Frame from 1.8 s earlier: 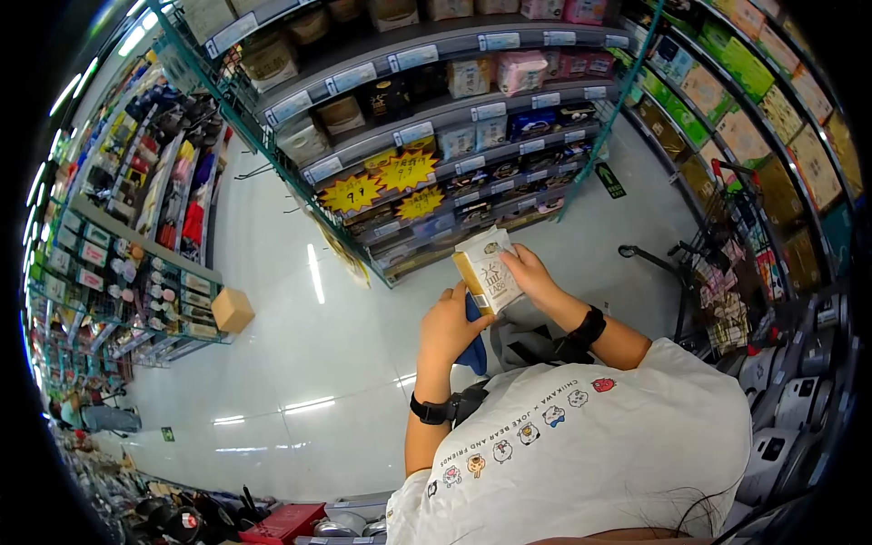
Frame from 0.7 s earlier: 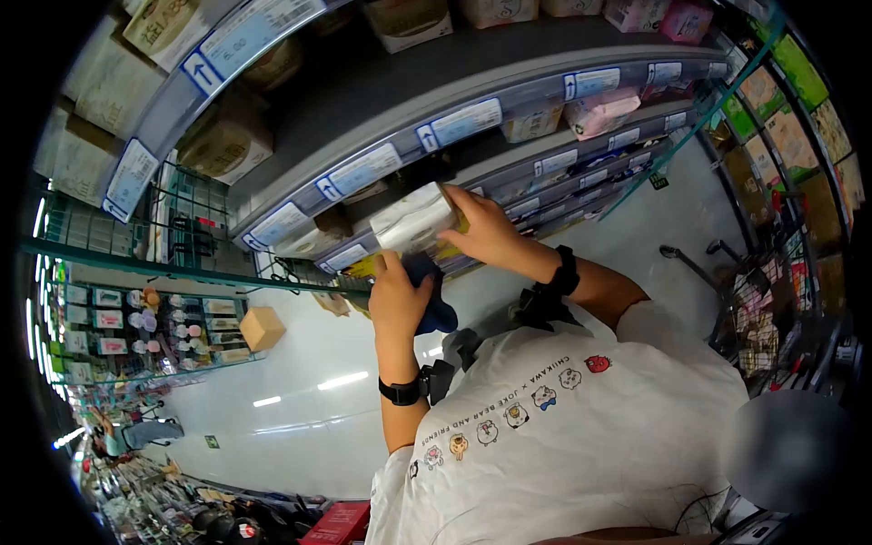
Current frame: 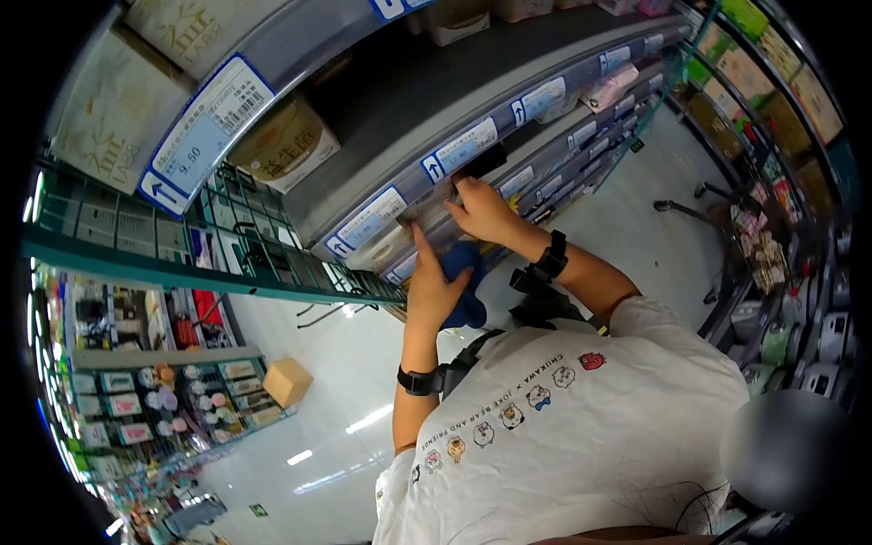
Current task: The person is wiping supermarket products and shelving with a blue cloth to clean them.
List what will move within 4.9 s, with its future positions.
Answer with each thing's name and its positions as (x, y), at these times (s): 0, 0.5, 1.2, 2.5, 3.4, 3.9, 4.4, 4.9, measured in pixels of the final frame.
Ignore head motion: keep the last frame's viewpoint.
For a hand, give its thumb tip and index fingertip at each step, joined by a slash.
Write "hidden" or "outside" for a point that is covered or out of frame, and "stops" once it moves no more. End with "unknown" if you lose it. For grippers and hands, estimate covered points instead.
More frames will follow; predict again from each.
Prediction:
blue cleaning cloth: (463, 283) (513, 294) (732, 270) (793, 246) (797, 227) (770, 207) (771, 206) (791, 211)
black and gold pack: hidden hidden hidden (752, 208) (752, 208) (750, 206) (750, 202) (772, 204)
left hand: (466, 272)/(413, 226) (515, 283)/(486, 236) (721, 282)/(727, 256) (795, 245)/(797, 243) (778, 202)/(775, 206) (752, 203)/(747, 210) (752, 203)/(753, 213) (771, 205)/(770, 209)
right hand: (450, 205)/(451, 173) (519, 225)/(512, 197) (739, 287)/(739, 276) (796, 247)/(790, 248) (798, 221)/(795, 223) (772, 200)/(768, 208) (773, 199)/(766, 204) (792, 207)/(788, 208)

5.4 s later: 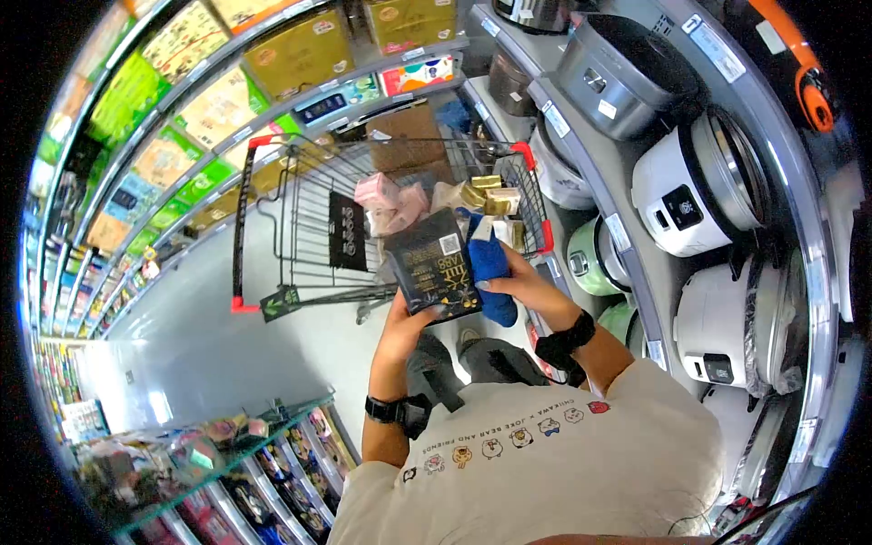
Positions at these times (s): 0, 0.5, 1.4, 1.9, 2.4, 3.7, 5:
blue cleaning cloth: (490, 270) (412, 448) (453, 538) outside outside outside outside
black and gold pack: (433, 267) (374, 458) outside outside outside outside outside
left hand: (439, 310)/(430, 271) (382, 472)/(359, 465) outside outside outside outside outside
right hand: (482, 286)/(474, 240) (403, 454)/(407, 426) (451, 539)/(443, 525) outside outside outside outside

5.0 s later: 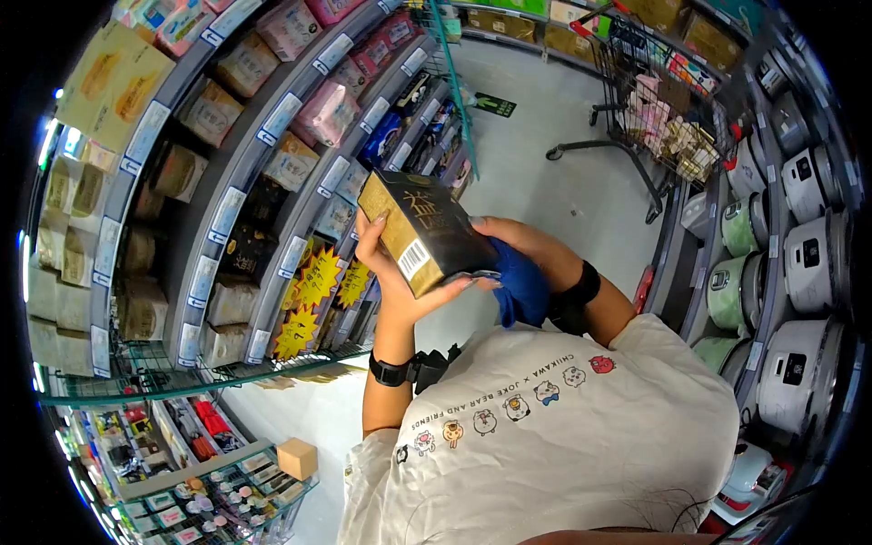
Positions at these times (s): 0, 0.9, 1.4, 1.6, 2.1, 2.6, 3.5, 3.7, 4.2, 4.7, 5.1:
blue cleaning cloth: (519, 283) (510, 223) (349, 230) (317, 235) (298, 238) (363, 213) (635, 246) (642, 210) (667, 128) (707, 133) (701, 139)
black and gold pack: (425, 232) (443, 197) (312, 205) (283, 206) (276, 214) (278, 204) stops
left hand: (469, 279)/(380, 219) (458, 242)/(410, 196) (324, 253)/(282, 229) (292, 253)/(259, 231) (288, 252)/(255, 229) (366, 235)/(349, 210) (631, 247)/(629, 238) (638, 204)/(636, 206) (639, 120)/(639, 115) (678, 106)/(662, 104) (655, 116)/(648, 115)
right hand: (473, 222)/(458, 253) (470, 205)/(454, 191) (320, 207)/(303, 181) (293, 209)/(284, 184) (268, 215)/(280, 190) (353, 190)/(358, 171) (634, 230)/(636, 234) (643, 194)/(640, 197) (661, 117)/(668, 121) (703, 132)/(706, 136) (699, 134)/(700, 142)

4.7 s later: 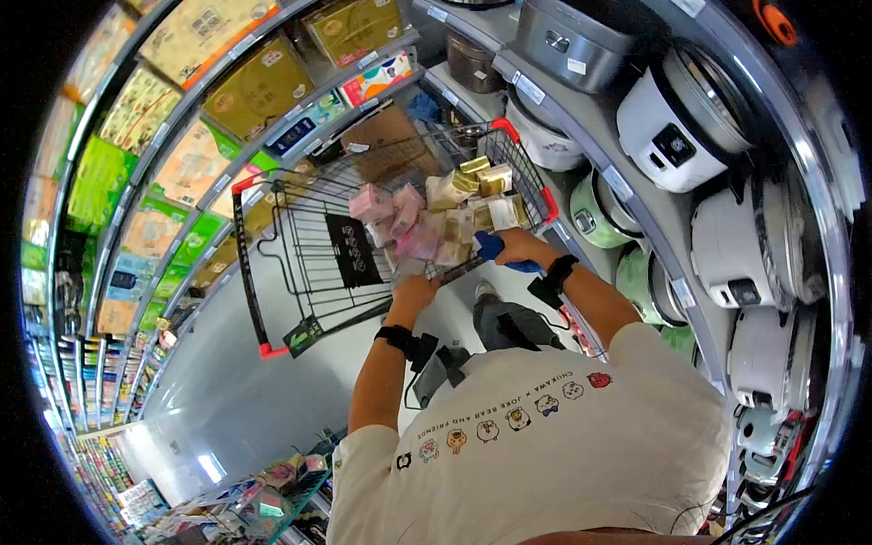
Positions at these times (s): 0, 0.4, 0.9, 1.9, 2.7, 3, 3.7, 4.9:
blue cleaning cloth: (499, 251) (500, 265) (472, 231) (453, 236) (366, 404) (390, 491) (365, 538) outside
cream pack with olive-gold top: hidden hidden hidden (427, 230) (394, 452) (397, 528) outside outside
shopping cart with red corners: (395, 232) (399, 254) (412, 266) stops
left hand: (439, 277)/(422, 288) (432, 305)/(423, 307) (469, 270)/(471, 273) (422, 229)/(432, 227) (399, 471)/(345, 447) outside/(356, 534) outside/(362, 531) outside
right hand: (496, 263)/(500, 249) (493, 270)/(502, 269) (476, 241)/(476, 228) (456, 251)/(446, 224) (368, 417)/(359, 390) (368, 496)/(362, 481) outside/(336, 531) outside

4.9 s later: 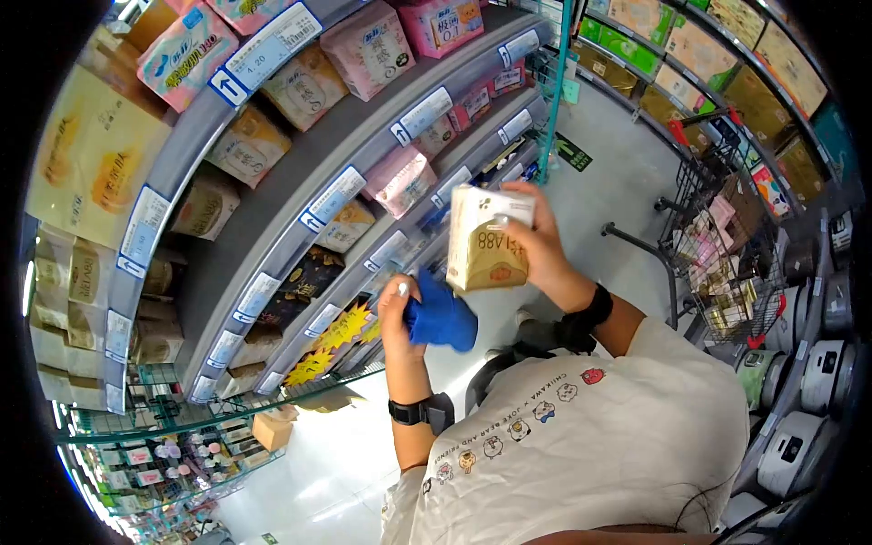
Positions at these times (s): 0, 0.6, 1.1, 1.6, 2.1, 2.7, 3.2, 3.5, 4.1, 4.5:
blue cleaning cloth: (439, 317) (494, 292) (539, 281) (481, 344) (444, 382) (437, 362) (429, 390) (434, 383) (352, 432) (353, 424)
cream pack with olive-gold top: (489, 238) (500, 205) (544, 195) (483, 260) (436, 310) (434, 283) (437, 302) (451, 297) (346, 333) (361, 286)
left hand: (399, 286)/(415, 295) (473, 240)/(482, 212) (517, 229)/(520, 200) (440, 280)/(455, 247) (396, 328)/(428, 287) (414, 310)/(427, 281) (408, 349)/(433, 307) (418, 316)/(446, 307) (321, 408)/(322, 374) (354, 406)/(343, 331)
right hand: (500, 228)/(506, 186) (534, 248)/(526, 211) (571, 235)/(578, 193) (509, 297)/(501, 243) (476, 329)/(446, 294) (463, 321)/(435, 293) (451, 293)/(416, 255) (441, 304)/(403, 277) (358, 340)/(339, 325) (367, 271)/(330, 274)

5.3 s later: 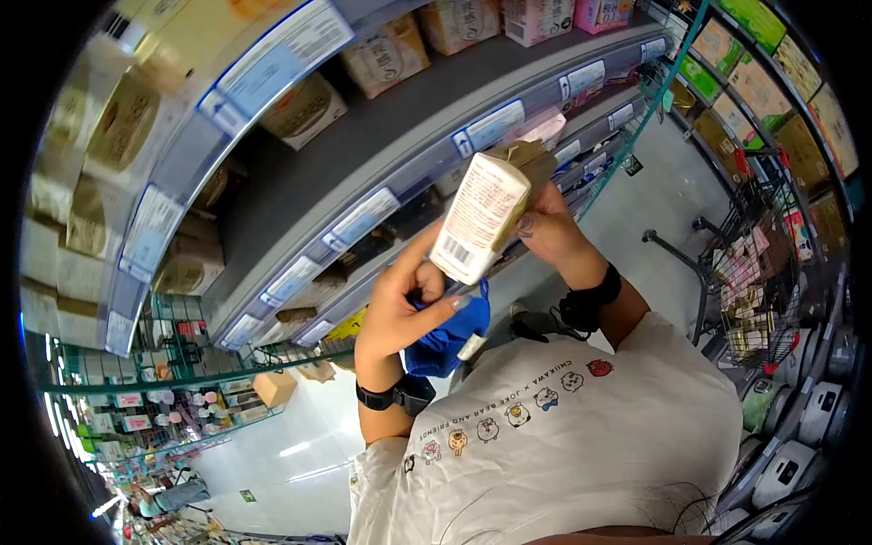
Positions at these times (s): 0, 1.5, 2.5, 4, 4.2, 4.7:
blue cleaning cloth: (447, 334) (336, 374) (259, 384) (743, 336) (756, 282) (767, 292)
cream pack with olive-gold top: (488, 211) (301, 263) (179, 285) hidden hidden hidden
left hand: (455, 304)/(444, 223) (310, 324)/(256, 269) (223, 350)/(177, 330) (747, 313)/(749, 303) (751, 254)/(752, 277) (759, 273)/(754, 286)
right hand: (520, 220)/(499, 166) (326, 274)/(307, 230) (203, 311)/(182, 269) (759, 336)/(757, 324) (756, 288)/(764, 272) (778, 299)/(779, 294)

